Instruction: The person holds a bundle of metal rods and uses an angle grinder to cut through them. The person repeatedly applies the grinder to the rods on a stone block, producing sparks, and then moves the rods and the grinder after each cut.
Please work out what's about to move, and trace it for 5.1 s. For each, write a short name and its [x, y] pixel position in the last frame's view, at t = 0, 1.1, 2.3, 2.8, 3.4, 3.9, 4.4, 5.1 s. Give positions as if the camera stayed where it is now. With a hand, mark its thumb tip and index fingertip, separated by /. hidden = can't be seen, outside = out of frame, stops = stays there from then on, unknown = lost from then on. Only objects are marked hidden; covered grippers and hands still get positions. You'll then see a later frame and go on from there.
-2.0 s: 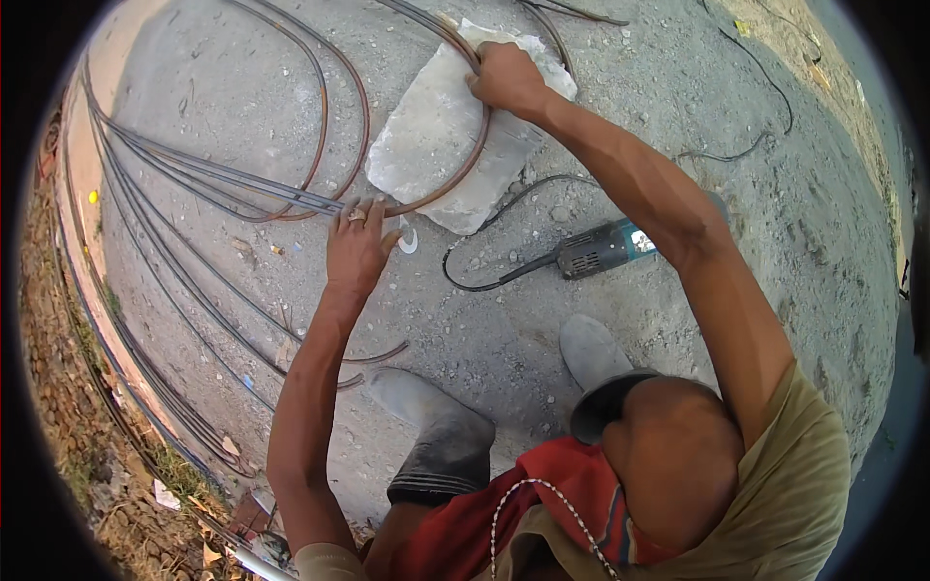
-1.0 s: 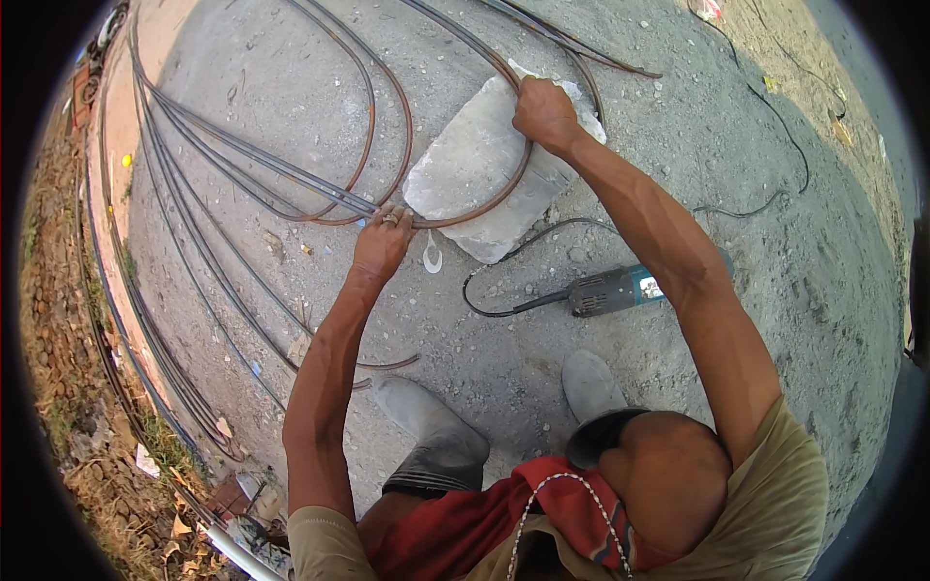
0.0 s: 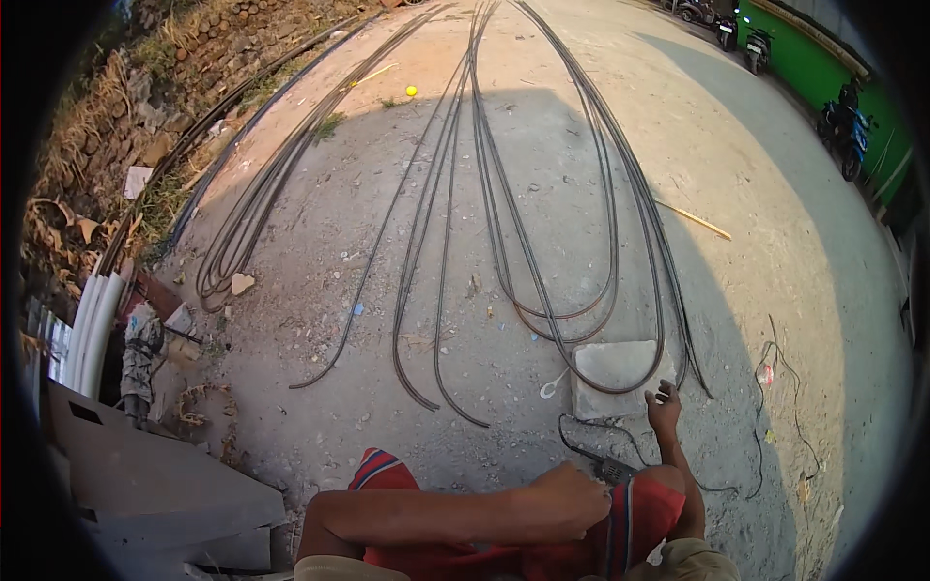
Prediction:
teal and black angle grinder: [618, 474] [645, 485] [677, 340] [678, 377] [701, 368] [687, 357] [688, 356] [680, 358]
left hand: [582, 520]/[587, 501] [510, 473]/[504, 457] [632, 439]/[623, 354] [600, 471]/[634, 385] [623, 453]/[648, 384] [615, 419]/[616, 372] [616, 425]/[622, 370] [610, 429]/[616, 375]
right hand: [643, 397]/[658, 385] [656, 474]/[644, 483] [685, 328]/[674, 327] [689, 400]/[659, 337] [696, 379]/[682, 334] [681, 374]/[674, 324] [683, 366]/[669, 332] [674, 364]/[662, 332]

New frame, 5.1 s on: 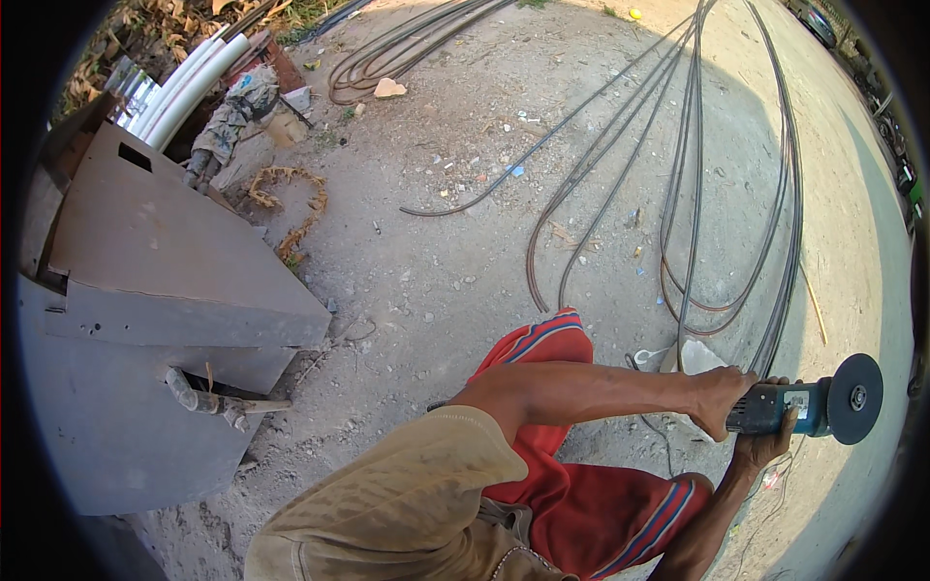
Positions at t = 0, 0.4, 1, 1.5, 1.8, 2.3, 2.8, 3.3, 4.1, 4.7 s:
teal and black angle grinder: [796, 410] [798, 389] [803, 450] [772, 465] [713, 475] [720, 444] [717, 440] [716, 440] [713, 449] [732, 560]
black power cord: [666, 442] [666, 442] [666, 442] [666, 442] [666, 442] [666, 442] [666, 442] [666, 442] [666, 442] [658, 464]
left hand: [718, 431]/[747, 387] [734, 418]/[750, 375] [746, 434]/[756, 429] [679, 389]/[697, 367] [650, 309]/[667, 270] [618, 278]/[631, 245] [612, 285]/[625, 247] [612, 285]/[624, 244] [617, 327]/[623, 307] [636, 487]/[633, 483]
right hand: [794, 411]/[795, 379] [786, 391]/[792, 368] [807, 436]/[806, 429] [759, 462]/[760, 462] [694, 482]/[699, 483] [706, 453]/[709, 455] [704, 448]/[707, 449] [703, 447]/[705, 449] [699, 456]/[700, 458] [717, 561]/[719, 554]

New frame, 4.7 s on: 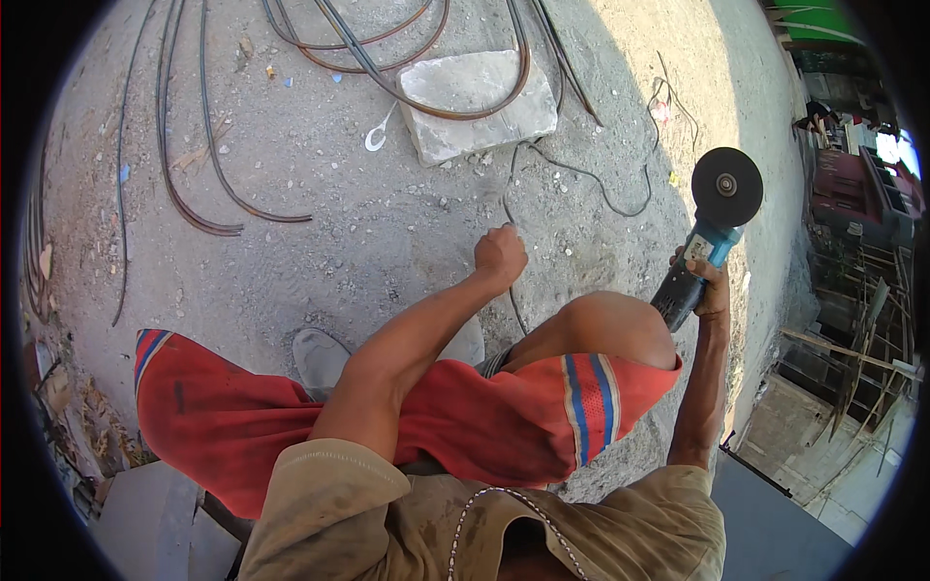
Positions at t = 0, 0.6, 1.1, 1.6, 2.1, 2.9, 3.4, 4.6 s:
teal and black angle grinder: [708, 244] [656, 209] [546, 133] [551, 134] [551, 130] [556, 144] [555, 150] [552, 131]
black power cord: [509, 215] [551, 252] stops
left hand: [518, 251]/[511, 248] [330, 220]/[311, 191] [171, 306]/[159, 269] [168, 298]/[159, 259] [173, 296]/[162, 254] [175, 303]/[162, 248] [175, 307]/[164, 251] [173, 311]/[161, 252]
right hand: [692, 260]/[685, 245] [640, 233]/[644, 229] [542, 153]/[548, 150] [545, 155]/[550, 152] [543, 152]/[548, 149] [552, 167]/[556, 165] [551, 175]/[556, 171] [546, 154]/[550, 153]

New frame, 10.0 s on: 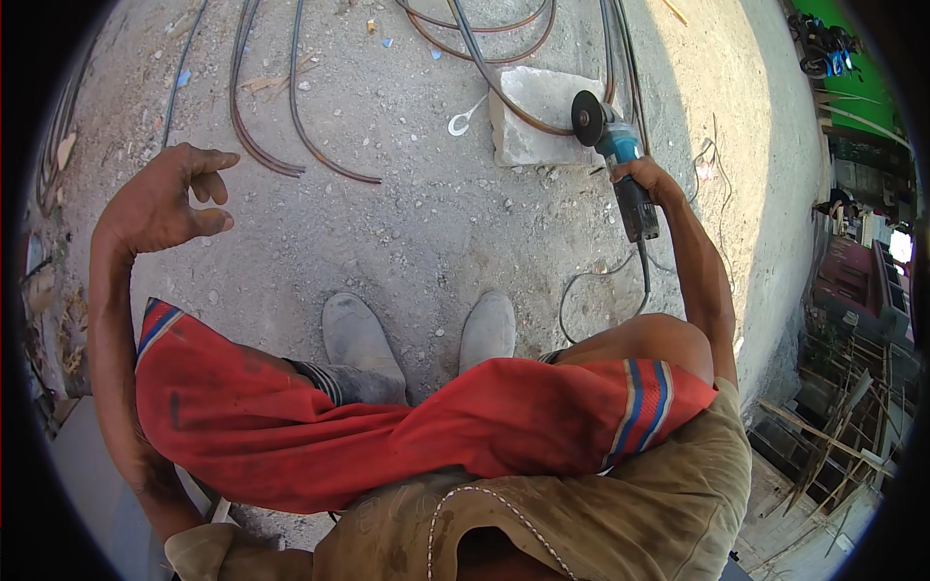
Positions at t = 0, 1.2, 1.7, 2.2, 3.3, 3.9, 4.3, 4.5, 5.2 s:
teal and black angle grinder: [623, 158] [627, 172] [624, 158] [624, 164] [624, 164] [625, 166] [625, 169] [626, 170] [630, 179]
right hand: [615, 177]/[618, 174] [620, 193]/[623, 190] [615, 177]/[617, 174] [616, 184]/[619, 181] [617, 184]/[619, 182] [616, 185]/[619, 183] [617, 190]/[620, 188] [619, 192]/[621, 189] [624, 199]/[626, 197]

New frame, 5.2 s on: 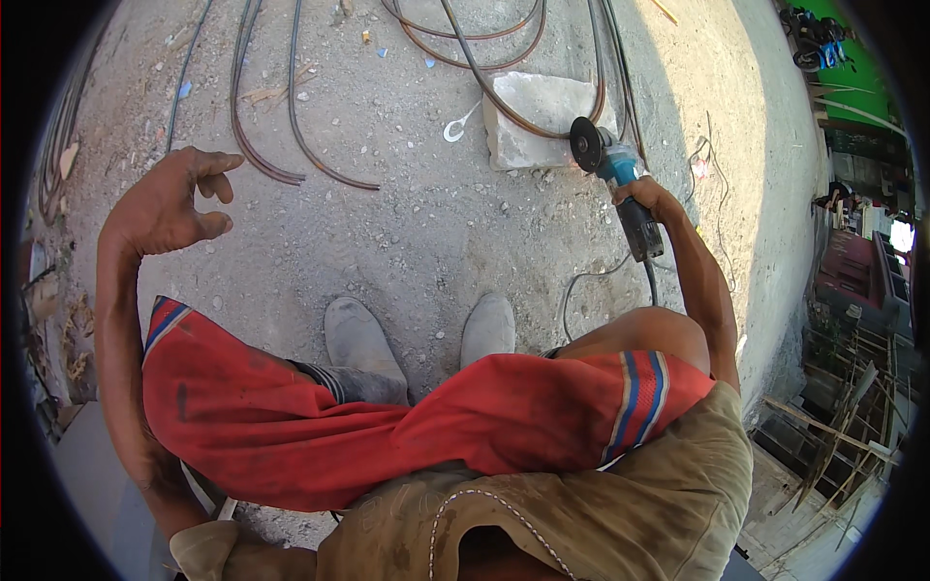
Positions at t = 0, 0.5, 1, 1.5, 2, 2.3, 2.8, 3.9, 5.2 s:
teal and black angle grinder: [623, 179] [622, 163] [623, 173] [624, 176] [622, 171] [622, 178] [623, 167] [619, 186] [656, 405]
bundle of bent metal rods: [562, 135] [562, 135] [562, 135] [562, 135] [562, 135] [562, 135] [562, 135] [562, 135] [596, 92]
right hand: [617, 199]/[620, 197] [615, 183]/[618, 179] [616, 195]/[618, 191] [617, 196]/[619, 194] [614, 193]/[617, 189] [615, 199]/[618, 197] [613, 188]/[616, 185] [615, 210]/[618, 209] [650, 407]/[648, 385]

